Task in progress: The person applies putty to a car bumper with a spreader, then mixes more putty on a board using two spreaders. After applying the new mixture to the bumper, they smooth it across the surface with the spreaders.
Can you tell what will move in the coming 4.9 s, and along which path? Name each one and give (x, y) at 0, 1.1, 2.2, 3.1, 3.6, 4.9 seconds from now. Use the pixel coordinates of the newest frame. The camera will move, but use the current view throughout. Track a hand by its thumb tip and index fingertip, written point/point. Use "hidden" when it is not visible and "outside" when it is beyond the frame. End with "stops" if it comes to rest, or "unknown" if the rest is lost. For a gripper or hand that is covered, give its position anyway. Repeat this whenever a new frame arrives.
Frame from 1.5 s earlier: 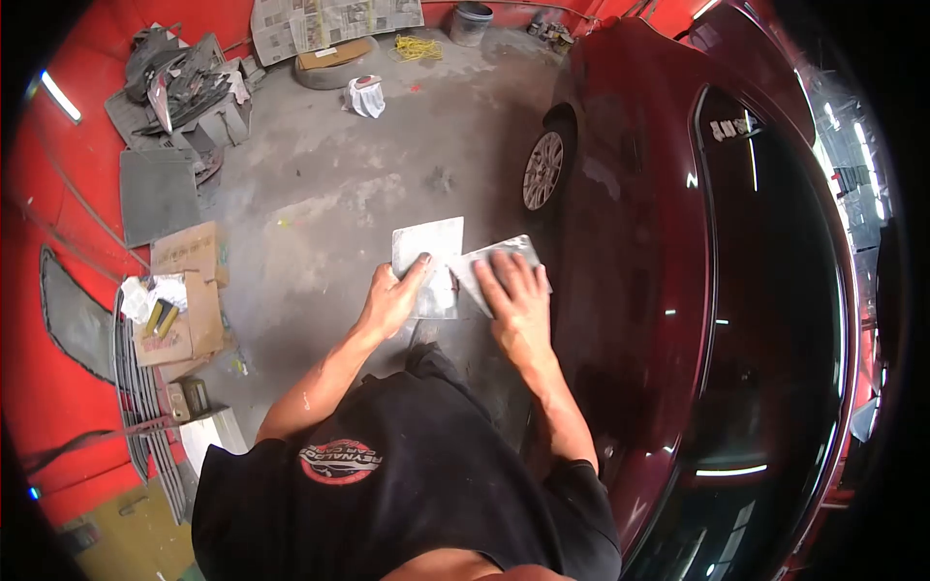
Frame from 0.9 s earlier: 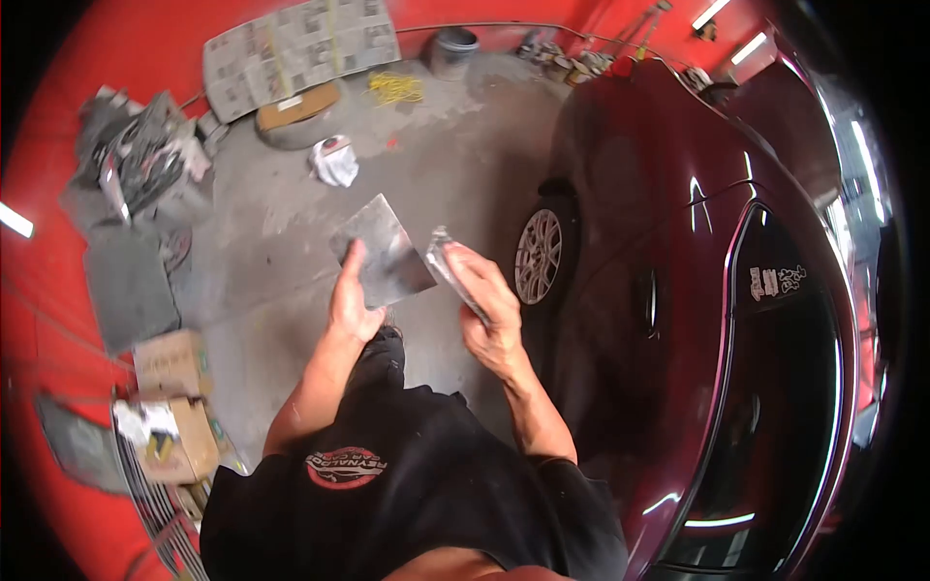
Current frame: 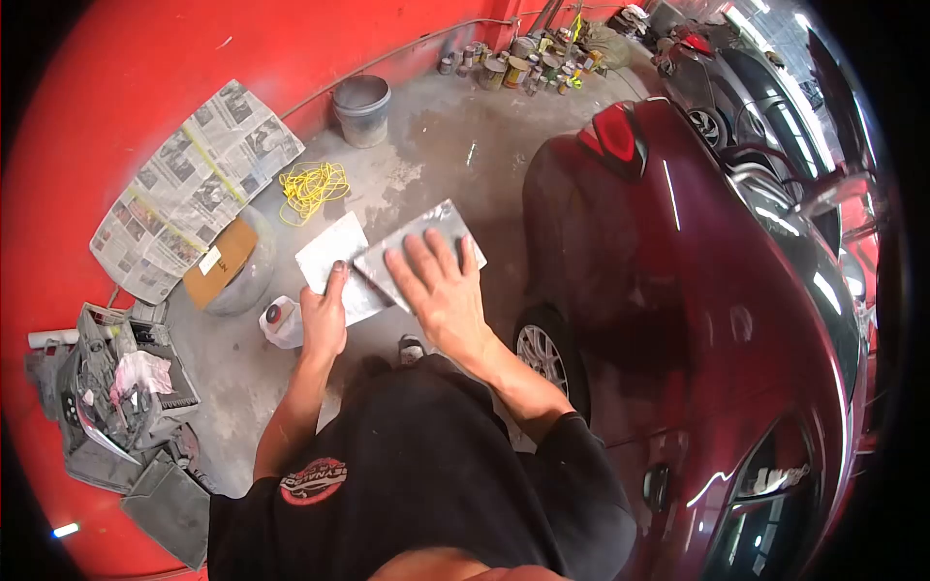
metal putty spreader: (340, 266) (417, 13) outside outside outside outside
metal putty spreader: (418, 257) (439, 47) (487, 3) (476, 0) outside (493, 11)
left hand: (338, 263)/(346, 261) (411, 4)/(421, 12) outside/(467, 3) outside/(468, 1) outside outside
right hand: (415, 294)/(391, 253) (445, 59)/(433, 42) (484, 10)/outside (464, 6)/outside outside (488, 19)/(489, 6)

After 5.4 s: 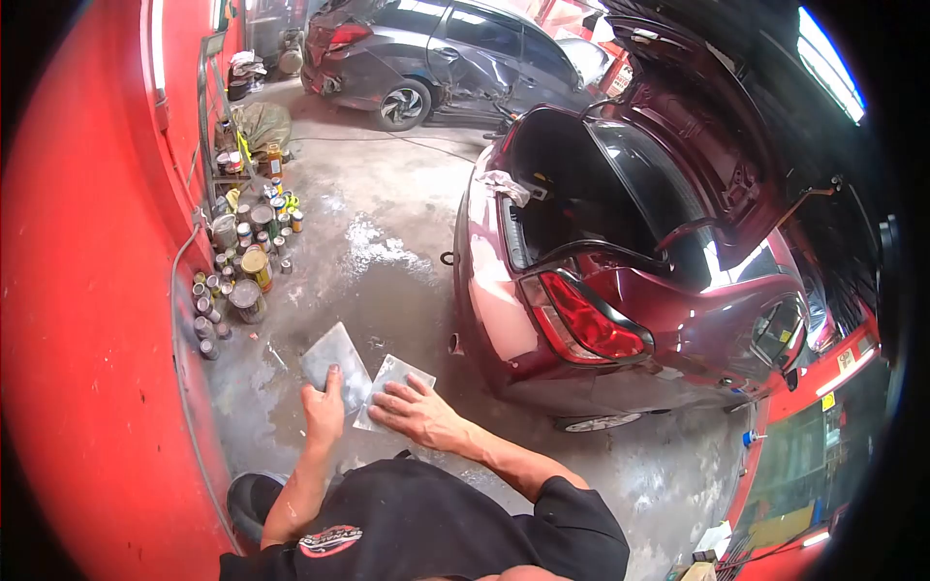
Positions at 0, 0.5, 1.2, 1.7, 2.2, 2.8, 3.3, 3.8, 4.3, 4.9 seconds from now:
metal putty spreader: (337, 370) (319, 348) (350, 383) (311, 366) (326, 370) (322, 323) (340, 256) (353, 243) (314, 203) (329, 170)
metal putty spreader: (394, 395) (367, 367) (404, 399) (406, 350) (387, 341) (363, 345) (407, 264) (393, 236) (335, 226) (355, 188)
left hand: (333, 365)/(337, 381) (322, 352)/(336, 344) (351, 389)/(343, 389) (308, 358)/(316, 357) (325, 368)/(334, 379) (320, 320)/(340, 316) (336, 249)/(346, 263) (346, 232)/(354, 236) (314, 201)/(310, 218) (328, 165)/(333, 168)
right hand: (400, 422)/(374, 407) (390, 400)/(351, 376) (397, 370)/(398, 373) (414, 355)/(409, 339) (401, 378)/(366, 351) (372, 381)/(344, 351) (404, 290)/(392, 259) (395, 257)/(393, 226) (320, 243)/(316, 222) (354, 208)/(349, 180)

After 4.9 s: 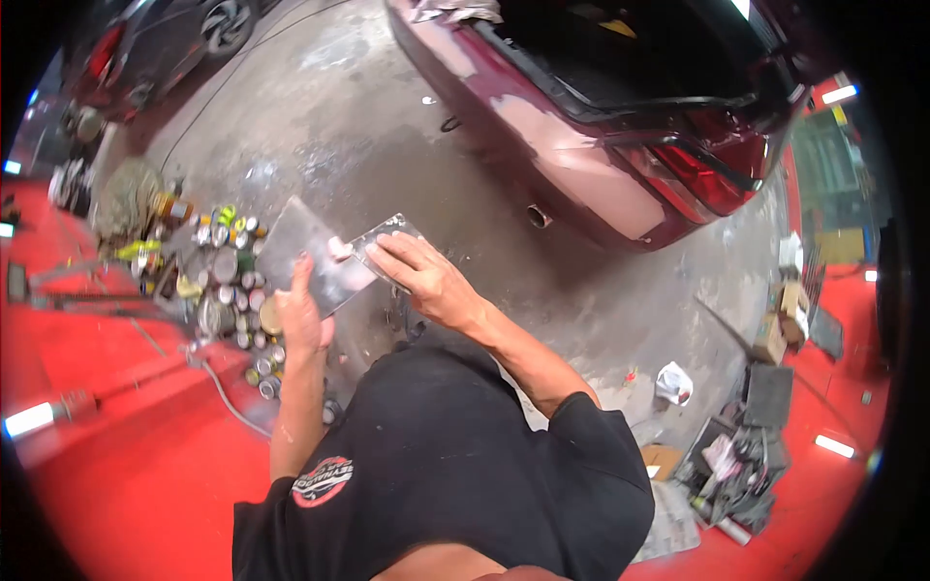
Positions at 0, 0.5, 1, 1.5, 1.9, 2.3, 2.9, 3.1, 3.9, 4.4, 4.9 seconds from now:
metal putty spreader: (312, 259) (364, 85) outside outside outside outside (590, 23) (593, 19) hidden hidden hidden
metal putty spreader: (389, 248) (450, 64) (470, 13) outside (494, 6) (523, 23) (570, 65) (567, 58) (547, 136) (593, 149) (596, 145)
left hand: (303, 257)/(308, 244) (354, 70)/(361, 81) outside outside outside/(477, 4) outside/(555, 0) (587, 21)/(586, 29) (591, 17)/(583, 25) (764, 129)/(758, 148) (760, 125)/(753, 141) (753, 117)/(752, 131)
right hand: (421, 276)/(373, 254) (430, 83)/(424, 56) (462, 36)/(465, 2) (448, 11)/outside (466, 12)/outside (507, 38)/(523, 11) (547, 64)/(580, 55) (543, 58)/(575, 46) (543, 134)/(558, 146) (575, 139)/(602, 160) (581, 139)/(606, 160)

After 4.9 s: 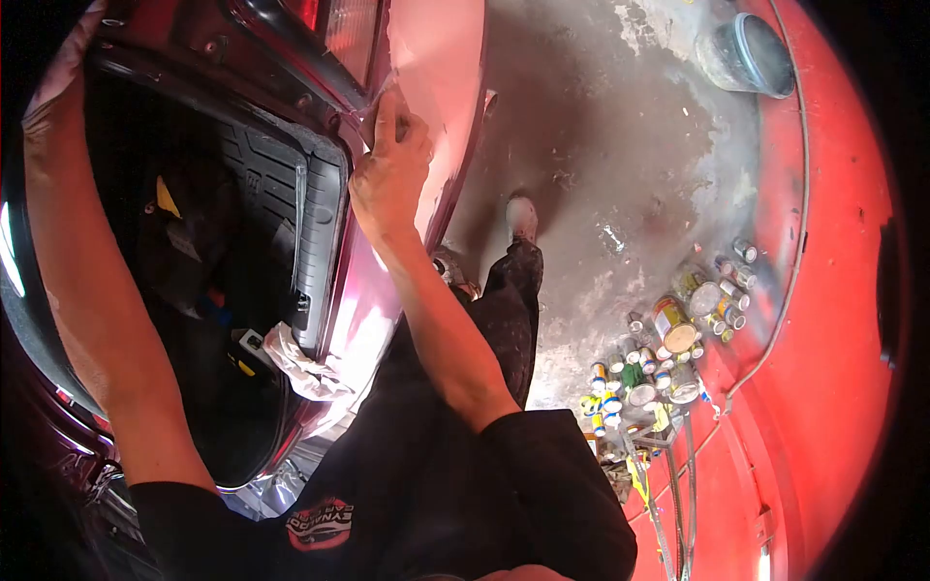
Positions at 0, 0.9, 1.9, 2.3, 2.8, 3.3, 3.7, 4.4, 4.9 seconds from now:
metal putty spreader: (376, 123) (374, 118) (381, 107) (374, 138) (506, 156) (497, 155) (420, 155) (385, 114) (364, 127)
right hand: (383, 152)/(394, 90) (382, 155)/(385, 94) (389, 142)/(393, 78) (379, 168)/(374, 108) (511, 194)/(520, 136) (486, 189)/(469, 128) (429, 199)/(415, 141) (379, 149)/(404, 93) (372, 159)/(380, 88)

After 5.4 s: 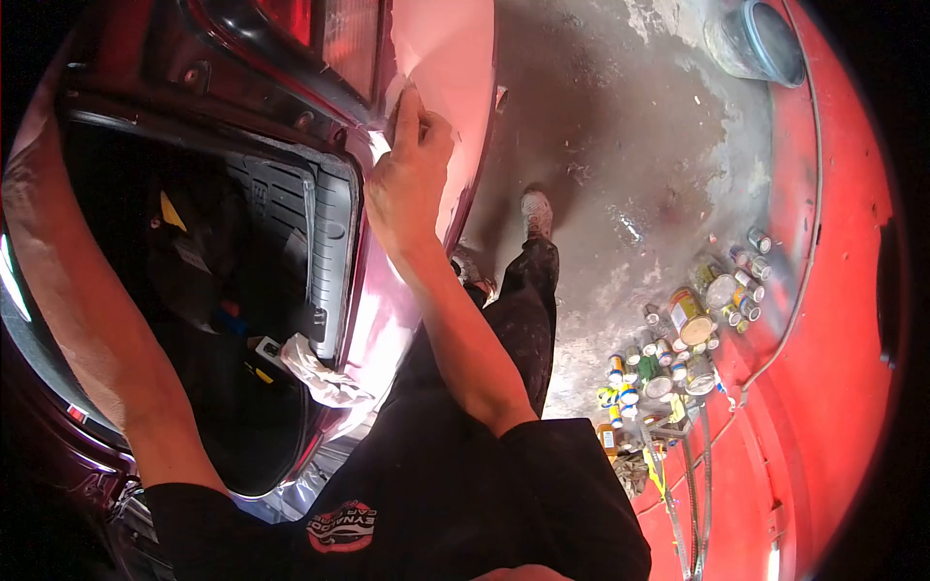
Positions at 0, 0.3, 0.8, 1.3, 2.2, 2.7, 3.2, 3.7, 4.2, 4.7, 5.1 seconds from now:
metal putty spreader: hidden hidden hidden hidden (242, 65) (192, 4) hidden hidden hidden hidden hidden
metal putty spreader: (395, 119) (378, 131) (409, 123) (375, 143) (544, 158) (363, 200) (414, 117) (377, 138) (413, 119) (378, 149) (417, 121)
right hand: (392, 156)/(410, 94) (377, 164)/(392, 94) (412, 168)/(424, 101) (381, 175)/(385, 101) (532, 196)/(555, 134) (390, 250)/(352, 191) (422, 148)/(426, 93) (379, 170)/(390, 98) (414, 158)/(421, 91) (382, 182)/(387, 106) (418, 163)/(427, 96)

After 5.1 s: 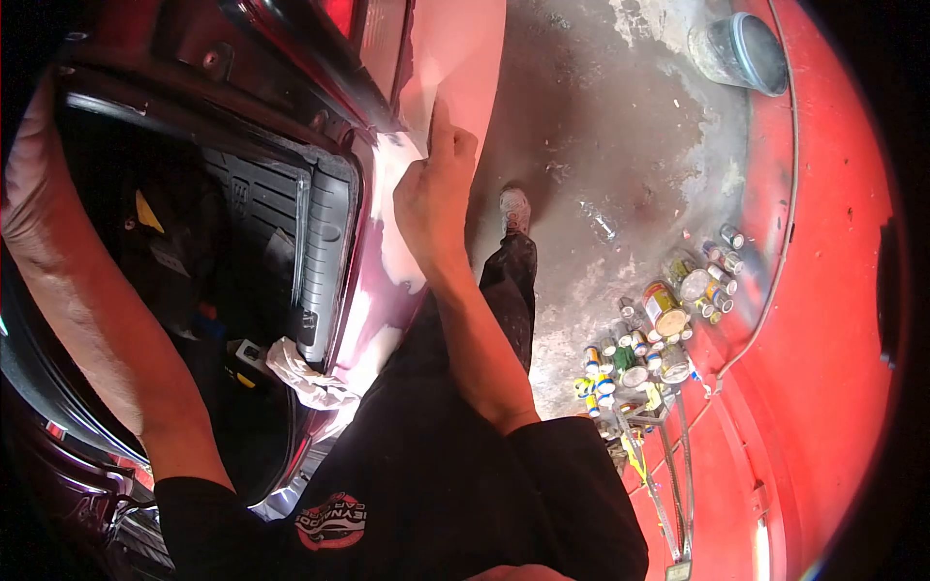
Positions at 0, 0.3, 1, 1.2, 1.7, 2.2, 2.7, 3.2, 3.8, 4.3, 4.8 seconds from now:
metal putty spreader: hidden hidden hidden hidden (275, 156) (319, 327) (324, 339) (333, 341) (336, 340) (335, 339) (346, 300)
metal putty spreader: (433, 126) (401, 131) (388, 171) (411, 181) (588, 241) (453, 158) (412, 132) (442, 189) (408, 121) (393, 179) (483, 317)
right hand: (431, 169)/(445, 101) (402, 168)/(418, 91) (398, 204)/(403, 128) (422, 222)/(419, 150) (581, 287)/(609, 212) (468, 189)/(457, 131) (422, 163)/(416, 107) (449, 213)/(443, 159) (415, 152)/(415, 88) (405, 206)/(394, 147) (499, 329)/(484, 295)

